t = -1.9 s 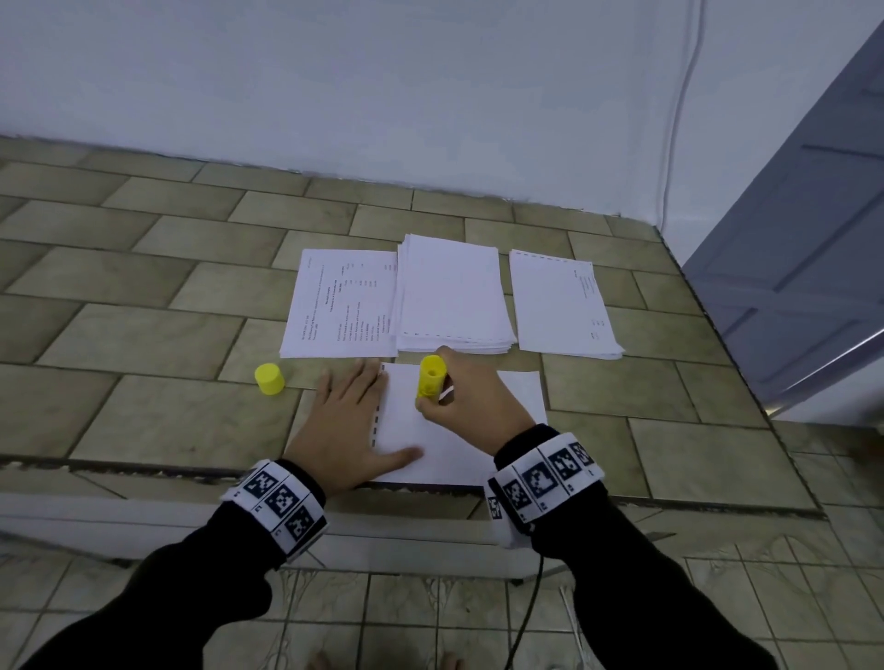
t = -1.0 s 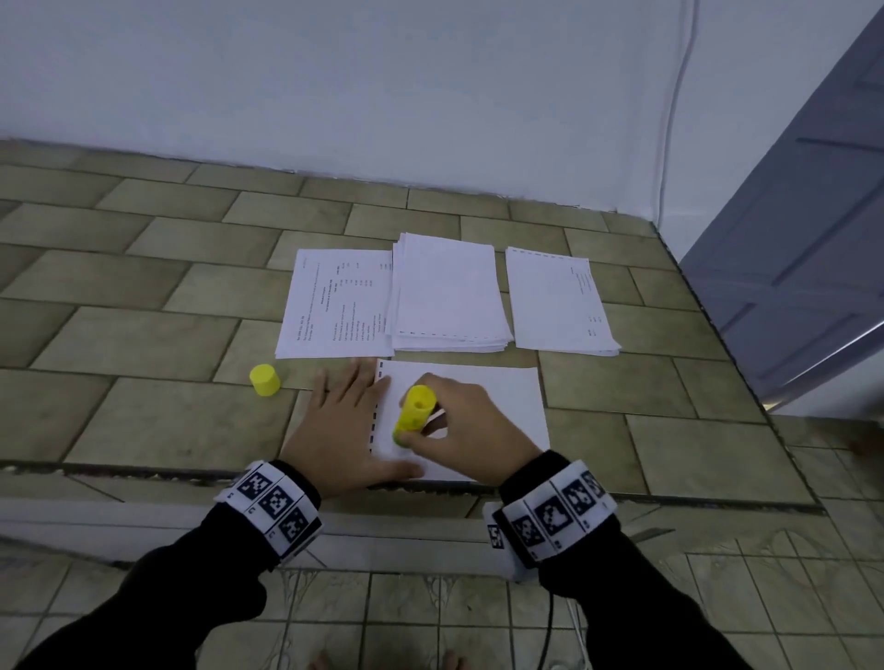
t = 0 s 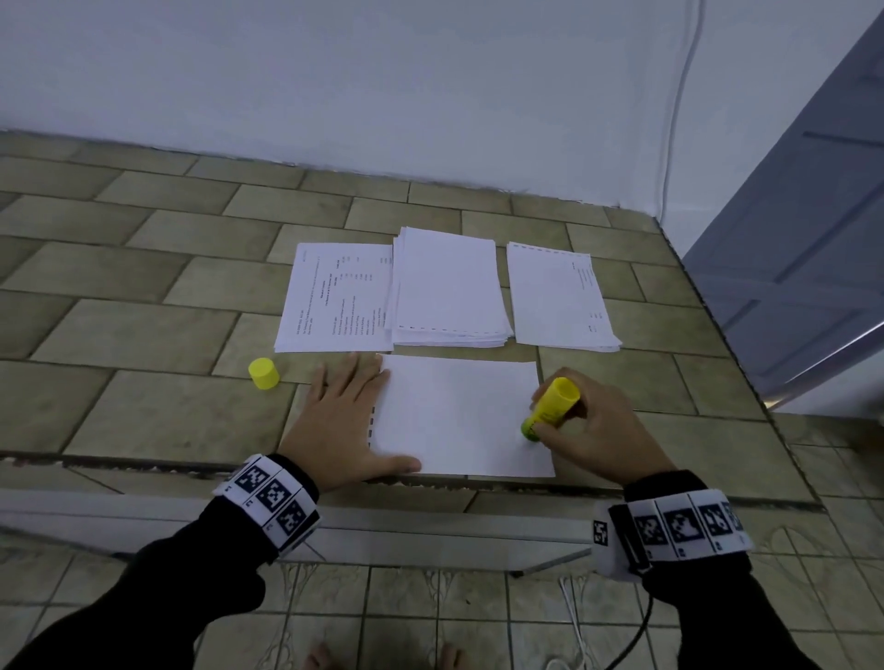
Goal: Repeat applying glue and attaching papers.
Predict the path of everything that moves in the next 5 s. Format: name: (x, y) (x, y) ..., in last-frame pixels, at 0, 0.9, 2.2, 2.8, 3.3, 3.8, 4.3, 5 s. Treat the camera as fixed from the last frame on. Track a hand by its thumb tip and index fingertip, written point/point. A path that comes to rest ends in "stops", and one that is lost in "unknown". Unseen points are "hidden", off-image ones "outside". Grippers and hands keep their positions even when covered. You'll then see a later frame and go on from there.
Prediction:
yellow glue stick: (550, 409) (395, 353) (473, 345) (547, 422) (541, 342) (575, 370) (615, 352) (619, 342)
left hand: (418, 462)/(388, 367) (422, 466)/(388, 359) (420, 458)/(397, 375) (419, 458)/(396, 371) (419, 458)/(398, 373) (419, 457)/(398, 373) (414, 451)/(395, 371) (406, 441)/(396, 365)
right hand: (529, 424)/(534, 406) (400, 378)/(408, 356) (470, 361)/(477, 356) (530, 444)/(527, 421) (529, 361)/(533, 348) (578, 381)/(583, 372) (601, 365)/(631, 362) (524, 326)/(550, 316)

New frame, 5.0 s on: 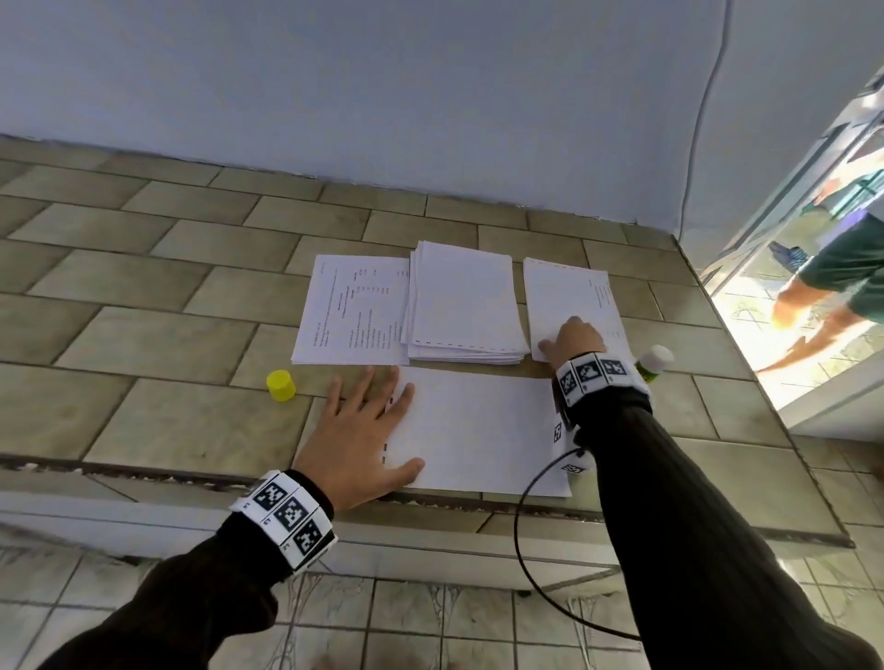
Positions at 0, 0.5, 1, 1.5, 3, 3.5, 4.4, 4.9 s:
sheet with a few printed lines: (573, 304) (566, 298) (508, 262) (456, 394) (463, 420) (463, 421) (462, 425) (461, 428)
left hand: (420, 457)/(411, 379) (418, 452)/(417, 378) (394, 397)/(389, 353) (395, 383)/(381, 346) (390, 418)/(397, 405) (388, 424)/(395, 409) (385, 434)/(393, 398) (411, 405)/(397, 377)
right hand: (540, 342)/(566, 333) (573, 327)/(575, 336) (538, 322)/(536, 307) (522, 425)/(509, 404) (534, 449)/(532, 423) (536, 455)/(533, 426) (537, 456)/(532, 426) (471, 424)/(484, 389)

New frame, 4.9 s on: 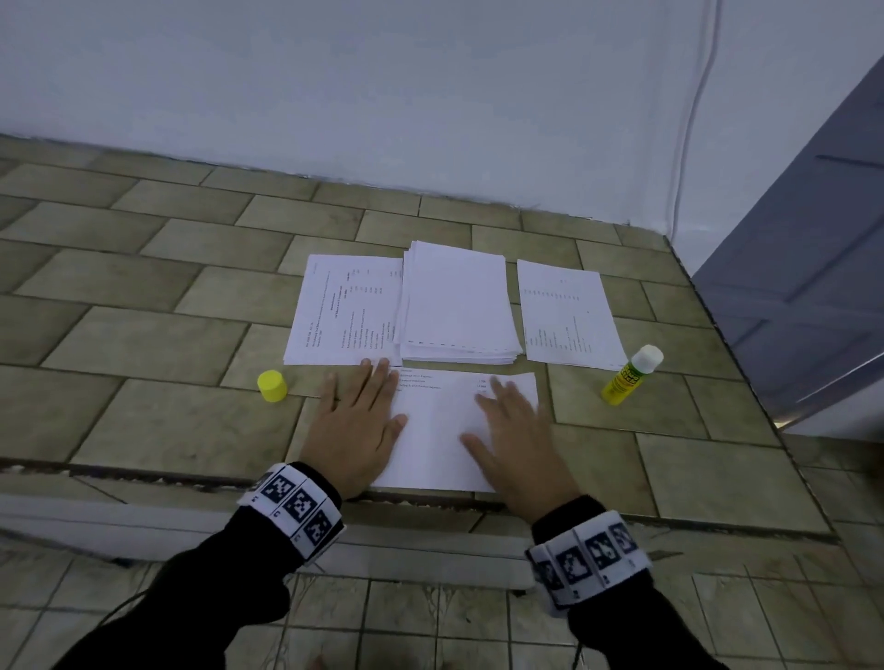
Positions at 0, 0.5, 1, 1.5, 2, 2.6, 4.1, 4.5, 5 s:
sheet with a few printed lines: (452, 430) (449, 428) (452, 429) (452, 430) (450, 430) (459, 436) (454, 301) stops
left hand: (402, 406)/(389, 378) (399, 414)/(386, 387) (398, 416)/(387, 383) (397, 416)/(386, 385) (397, 415)/(387, 383) (404, 412)/(389, 388) (412, 418)/(384, 364) (405, 390)/(386, 345) (394, 345)/(361, 314)
right hand: (462, 425)/(475, 390) (458, 405)/(476, 370) (416, 419)/(433, 386) (505, 419)/(530, 384) (462, 413)/(479, 372) (523, 403)/(522, 373) (498, 332)/(501, 326) (531, 315)/(532, 307) (605, 364)/(651, 357)

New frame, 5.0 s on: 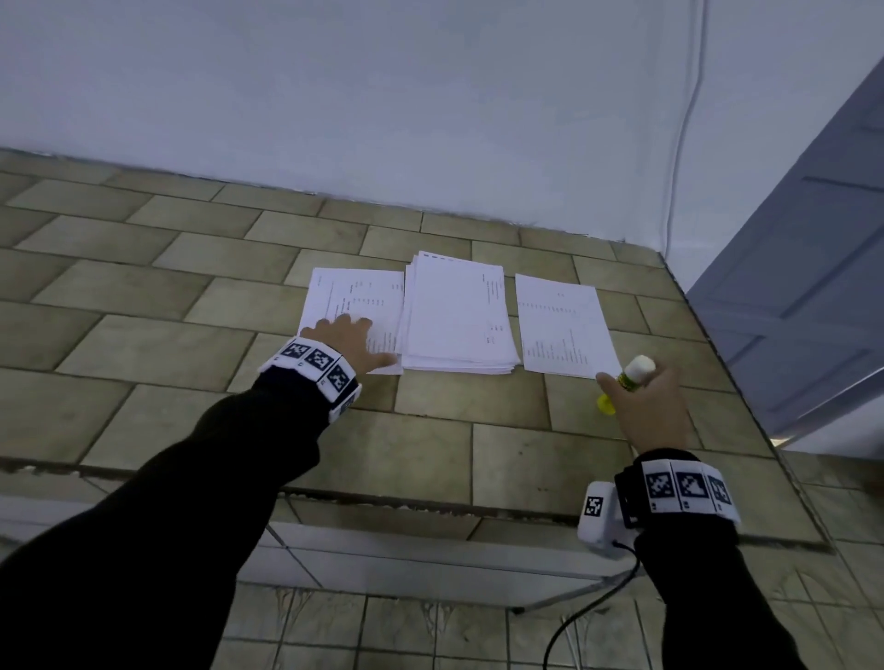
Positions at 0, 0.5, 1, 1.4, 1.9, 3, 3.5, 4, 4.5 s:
yellow glue stick: (626, 384) (623, 382) (622, 385) (613, 386) (604, 387) (465, 358) (409, 359) (404, 359) (474, 367)
perforated sheet with printed table: (352, 316) (345, 314) (408, 275) (462, 429) (459, 443) stops
left hand: (396, 354)/(365, 325) (369, 333)/(353, 334) (401, 291)/(397, 275) (427, 490)/(448, 447) (408, 446)/(424, 399) (420, 456)/(405, 399) (421, 456)/(394, 386) stops
right hand: (601, 373)/(646, 367) (610, 382)/(630, 378) (607, 390)/(628, 380) (600, 400)/(616, 375) (589, 402)/(602, 376) (459, 362)/(466, 337) (394, 362)/(412, 351) (393, 373)/(409, 350) (459, 383)/(472, 364)

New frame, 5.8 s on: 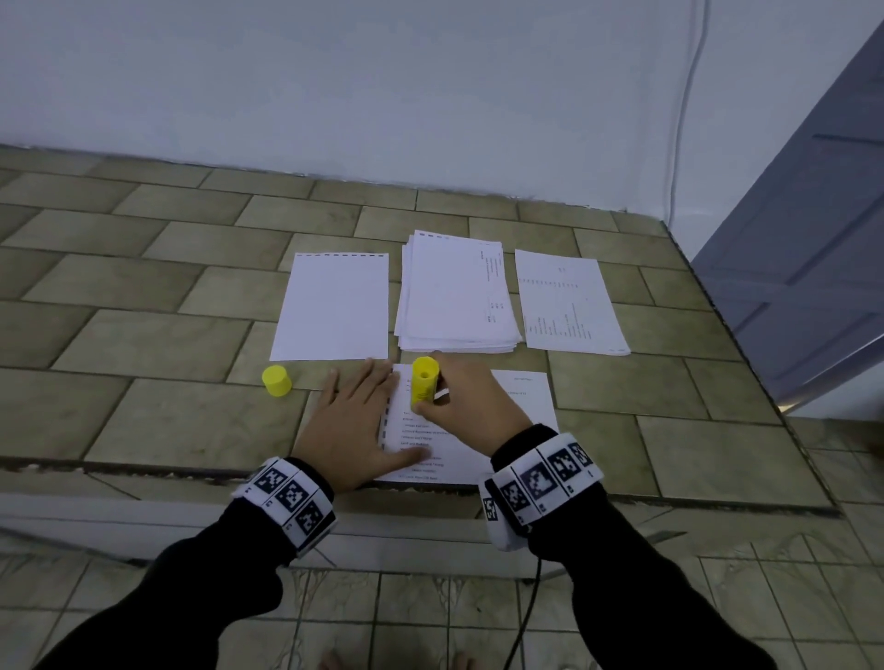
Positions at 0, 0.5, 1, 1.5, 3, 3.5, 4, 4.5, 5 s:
yellow glue stick: (423, 384) (546, 389) (436, 425) (433, 433) (408, 427) (411, 347) (464, 406) (473, 428) (477, 352)
left hand: (428, 448)/(397, 368) (421, 438)/(396, 371) (395, 412)/(397, 375) (393, 411)/(393, 380) (394, 412)/(398, 376) (394, 412)/(399, 373) (420, 439)/(400, 369) (427, 449)/(402, 373) (426, 449)/(402, 372)
right hand: (415, 397)/(423, 390) (532, 405)/(538, 395) (426, 440)/(435, 430) (421, 448)/(425, 436) (404, 447)/(407, 433) (411, 365)/(418, 358) (450, 426)/(463, 418) (460, 450)/(457, 428) (471, 372)/(481, 366)

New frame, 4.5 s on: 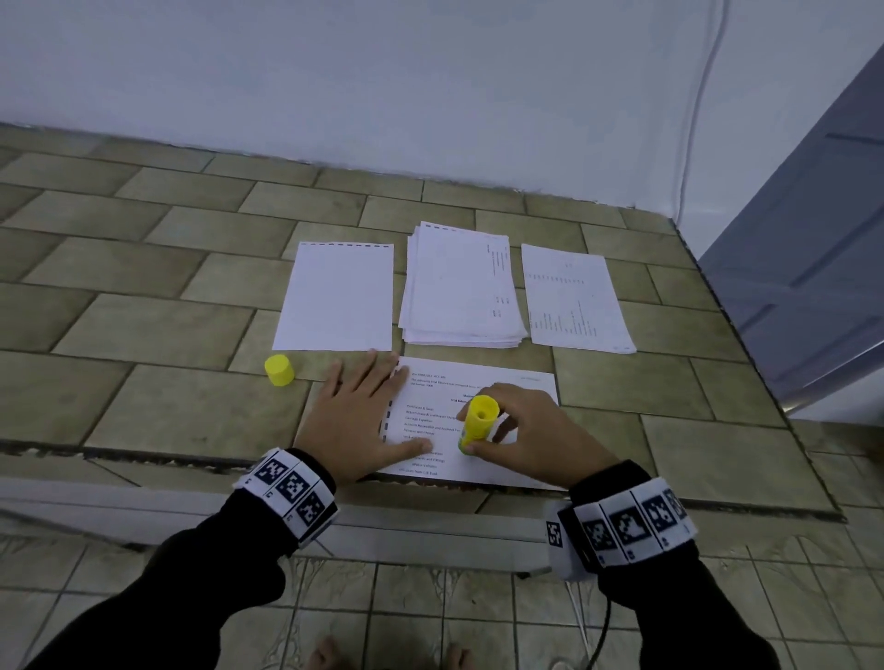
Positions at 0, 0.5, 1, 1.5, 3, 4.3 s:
yellow glue stick: (478, 423) (483, 345) (559, 416) (555, 380) (646, 353) (658, 338)
sheet with printed list: (573, 297) (573, 297) (573, 297) (573, 297) (573, 297) (530, 257)
left hand: (429, 442)/(404, 365) (428, 442)/(404, 364) (425, 437)/(399, 361) (429, 441)/(403, 365) (396, 410)/(397, 362) (402, 390)/(396, 343)
right hand: (463, 444)/(460, 422) (475, 365)/(485, 360) (539, 436)/(541, 418) (540, 403)/(546, 392) (610, 368)/(625, 395) (554, 279)/(566, 261)

